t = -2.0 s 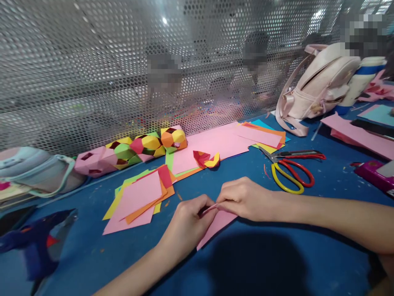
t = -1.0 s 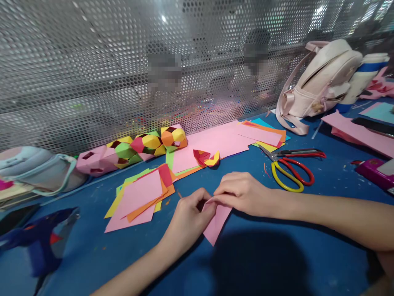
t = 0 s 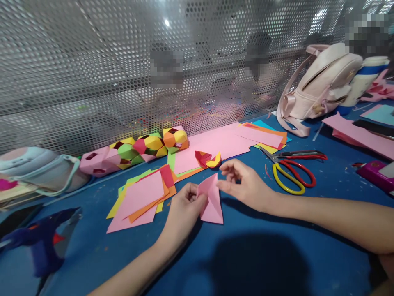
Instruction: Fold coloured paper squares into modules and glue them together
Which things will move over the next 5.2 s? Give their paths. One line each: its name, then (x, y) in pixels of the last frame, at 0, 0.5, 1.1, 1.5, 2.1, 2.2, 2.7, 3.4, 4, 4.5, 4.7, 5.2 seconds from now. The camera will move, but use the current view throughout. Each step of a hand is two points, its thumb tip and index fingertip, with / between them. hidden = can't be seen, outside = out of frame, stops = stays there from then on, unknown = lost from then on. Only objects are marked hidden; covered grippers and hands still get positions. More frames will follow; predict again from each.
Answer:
pink folded paper module: (211, 200) (216, 203) (219, 211) (220, 213) (218, 212) (218, 212) (215, 205) (222, 212) stops
left hand: (208, 195)/(201, 200) (215, 197)/(210, 199) (216, 199)/(212, 201) (217, 200)/(213, 202) (215, 204)/(211, 203) (215, 203)/(209, 204) (213, 198)/(205, 204) (216, 201)/(212, 205) (219, 200)/(213, 205) (218, 206)/(214, 207) (219, 206)/(214, 206) (217, 198)/(213, 206)
right hand: (218, 186)/(220, 176) (221, 191)/(219, 189) (221, 196)/(218, 200) (222, 197)/(220, 203) (224, 201)/(216, 204) (224, 203)/(216, 204) (218, 197)/(221, 196) (222, 196)/(222, 199) (218, 200)/(219, 199) stops

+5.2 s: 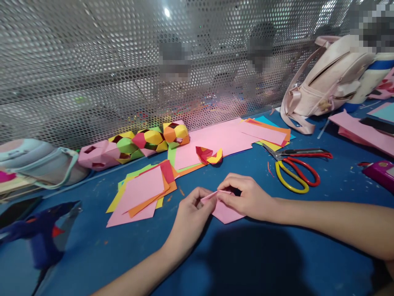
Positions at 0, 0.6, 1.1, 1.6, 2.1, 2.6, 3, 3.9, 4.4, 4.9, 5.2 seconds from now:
pink folded paper module: (224, 208) (227, 206) (227, 204) (221, 196) (215, 196) (217, 196) (220, 203) (223, 206) (222, 208) stops
left hand: (219, 195)/(214, 203) (220, 197)/(222, 199) (216, 196)/(221, 193) (216, 192)/(216, 192) (218, 190)/(216, 194) (222, 195)/(224, 194) (226, 196)/(228, 205) (223, 197)/(228, 200) stops
right hand: (221, 194)/(219, 197) (222, 195)/(221, 200) (222, 192)/(221, 194) (221, 185)/(217, 180) (222, 187)/(226, 189) (224, 189)/(230, 192) (225, 190)/(226, 192) (219, 186)/(221, 194) (215, 199)/(221, 196) (218, 196)/(222, 196) (219, 197)/(222, 198)

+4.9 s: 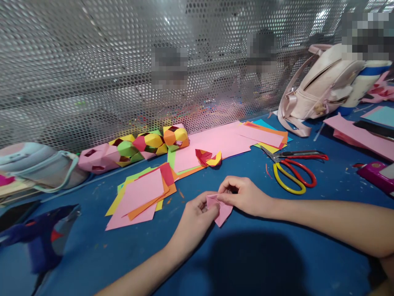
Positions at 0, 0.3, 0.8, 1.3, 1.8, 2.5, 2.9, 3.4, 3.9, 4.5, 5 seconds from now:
pink folded paper module: (222, 210) (221, 211) (218, 205) (220, 207) (220, 202) (219, 204) (220, 207) (221, 211) (223, 216) (221, 213) (221, 213)
left hand: (221, 202)/(226, 197) (223, 198)/(226, 199) (218, 195)/(220, 196) (213, 197)/(220, 192) (213, 193)/(217, 190) (215, 192)/(220, 192) (217, 195)/(221, 196) (221, 197)/(223, 202) (221, 202)/(225, 204) (218, 199)/(220, 202) (217, 197)/(219, 199)
right hand: (217, 197)/(221, 198) (218, 198)/(221, 200) (221, 192)/(223, 197) (221, 193)/(225, 200) (221, 189)/(219, 195) (220, 190)/(218, 195) (221, 193)/(220, 197) (220, 196)/(225, 200) (218, 199)/(218, 200) (218, 197)/(219, 197) (220, 196)/(223, 204)

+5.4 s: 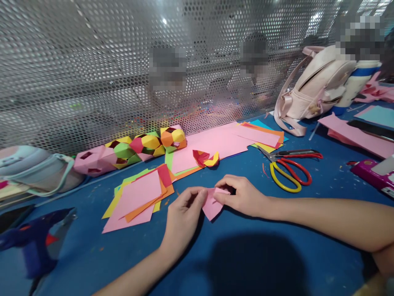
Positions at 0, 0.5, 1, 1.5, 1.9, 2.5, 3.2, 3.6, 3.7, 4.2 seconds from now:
pink folded paper module: (214, 203) (214, 206) (214, 205) (214, 208) (217, 207) (218, 205) (220, 206) (218, 204) (216, 193) (211, 172)
left hand: (206, 192)/(209, 196) (212, 194)/(215, 194) (212, 193)/(216, 193) (214, 195)/(216, 195) (213, 196)/(214, 199) (215, 195)/(218, 194) (216, 195)/(219, 191) (211, 191)/(213, 184) (207, 188)/(207, 178) (204, 197)/(211, 196)
right hand: (216, 194)/(215, 194) (215, 197)/(215, 199) (216, 195)/(211, 196) (216, 192)/(216, 197) (216, 196)/(216, 197) (217, 190)/(216, 194) (220, 190)/(218, 196) (219, 187)/(218, 192) (222, 178)/(220, 178) (219, 205)/(217, 200)

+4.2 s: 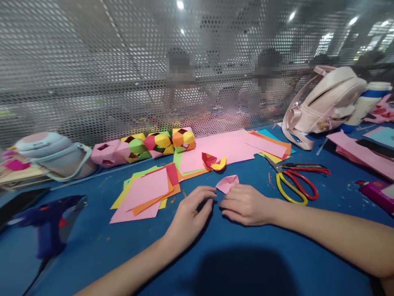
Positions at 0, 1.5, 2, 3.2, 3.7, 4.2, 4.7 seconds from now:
orange paper square: (158, 199) (155, 191) (151, 189) (200, 204) (223, 208) (219, 216) (219, 217)
left hand: (211, 199)/(217, 199) (154, 192)/(159, 184) (152, 190)/(158, 182) (167, 167)/(174, 170) (205, 201)/(209, 199) (200, 205)/(200, 211) (198, 206)/(198, 213)
right hand: (224, 209)/(222, 204) (178, 197)/(181, 191) (167, 175)/(166, 176) (216, 175)/(220, 175) (225, 193)/(221, 183) (230, 212)/(230, 217) (230, 218)/(237, 225)

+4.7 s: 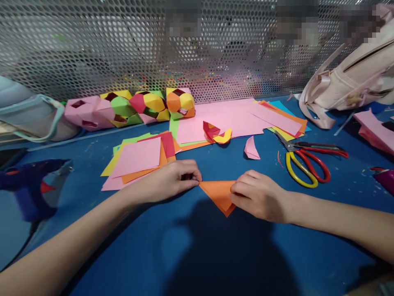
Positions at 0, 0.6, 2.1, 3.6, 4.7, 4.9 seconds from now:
left hand: (199, 180)/(199, 187) (199, 181)/(196, 187) (226, 218)/(229, 220) (247, 244)/(233, 229) (244, 240)/(235, 221) (245, 235)/(233, 224)
right hand: (234, 195)/(239, 202) (237, 204)/(240, 207) (236, 212)/(242, 215) (213, 181)/(207, 184) (245, 179)/(235, 180) (252, 182)/(242, 182)

